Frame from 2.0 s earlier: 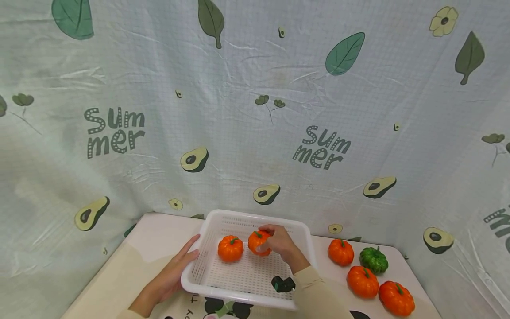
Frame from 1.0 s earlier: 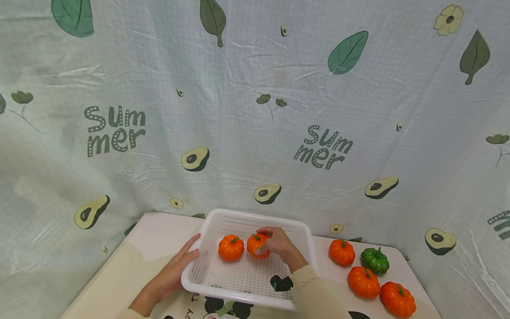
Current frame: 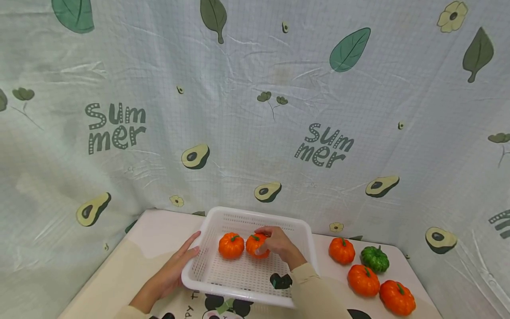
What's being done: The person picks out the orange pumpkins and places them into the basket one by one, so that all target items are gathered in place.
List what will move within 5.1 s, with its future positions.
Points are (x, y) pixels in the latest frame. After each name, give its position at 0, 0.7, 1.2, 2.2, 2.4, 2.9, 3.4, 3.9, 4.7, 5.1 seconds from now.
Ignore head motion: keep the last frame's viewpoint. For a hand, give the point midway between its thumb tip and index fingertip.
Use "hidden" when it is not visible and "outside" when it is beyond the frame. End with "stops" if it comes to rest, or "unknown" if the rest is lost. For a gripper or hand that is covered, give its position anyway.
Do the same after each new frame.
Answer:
right hand: (252, 243) (251, 244) (251, 243) (254, 241) (257, 237) (271, 229) (291, 228) (311, 227) (343, 235) (341, 239)

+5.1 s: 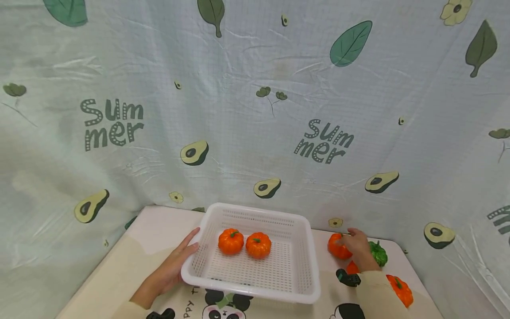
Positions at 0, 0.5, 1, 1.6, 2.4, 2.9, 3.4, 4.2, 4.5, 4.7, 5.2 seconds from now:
small orange pumpkin: (339, 246) (339, 245) (333, 242) (331, 238) (331, 233) (327, 229) (319, 225) (307, 225) (305, 224) (303, 225) (301, 227)
right hand: (340, 235) (335, 237) (328, 234) (327, 232) (325, 229) (322, 225) (313, 223) (301, 223) (299, 223) (296, 224) (295, 226)

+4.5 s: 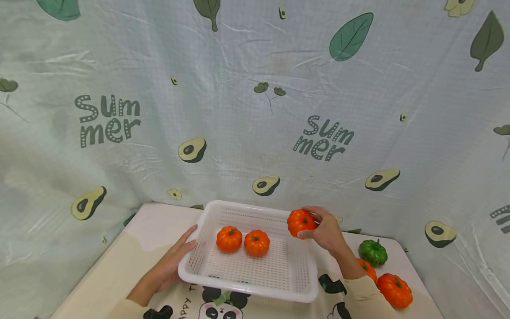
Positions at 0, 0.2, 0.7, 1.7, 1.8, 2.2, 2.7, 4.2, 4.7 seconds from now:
small orange pumpkin: (301, 223) (299, 224) (298, 226) (293, 231) (293, 231) (291, 233) (289, 235) (286, 242) (285, 242)
right hand: (297, 221) (295, 222) (293, 224) (290, 227) (289, 228) (287, 230) (286, 233) (282, 241) (281, 242)

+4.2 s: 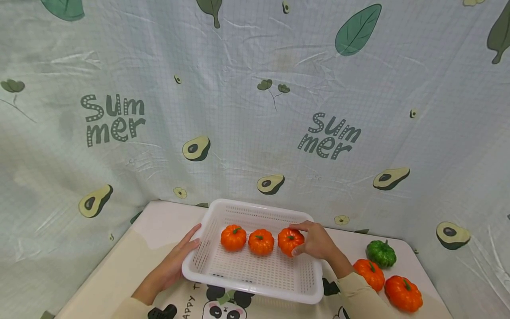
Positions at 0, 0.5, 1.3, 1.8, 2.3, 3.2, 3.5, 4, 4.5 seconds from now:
right hand: (286, 241) (285, 241) (284, 243) (283, 244) (285, 241) (329, 236) (347, 247) (362, 263) (359, 268)

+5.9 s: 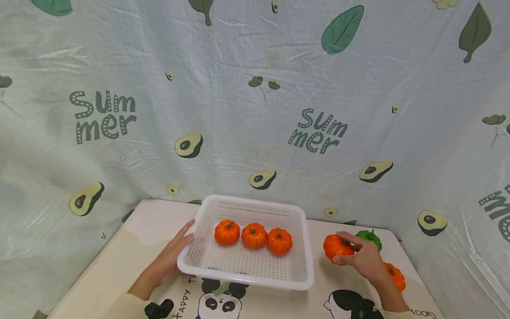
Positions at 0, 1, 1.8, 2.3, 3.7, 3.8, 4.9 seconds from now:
orange pumpkin: (339, 248) (319, 240) (303, 239) (292, 239) (265, 242) (262, 242) (242, 245)
right hand: (330, 245) (312, 238) (296, 240) (285, 239) (259, 244) (257, 245) (236, 246)

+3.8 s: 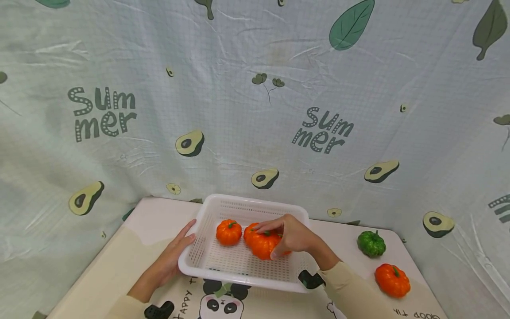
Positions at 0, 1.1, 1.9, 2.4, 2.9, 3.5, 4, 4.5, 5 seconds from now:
orange pumpkin: (265, 244) (244, 246) (234, 247) (229, 250) (228, 251) (227, 254) (227, 256) stops
right hand: (260, 246) (238, 247) (228, 247) (224, 251) (222, 253) (223, 257) (222, 260) (221, 260) (221, 255)

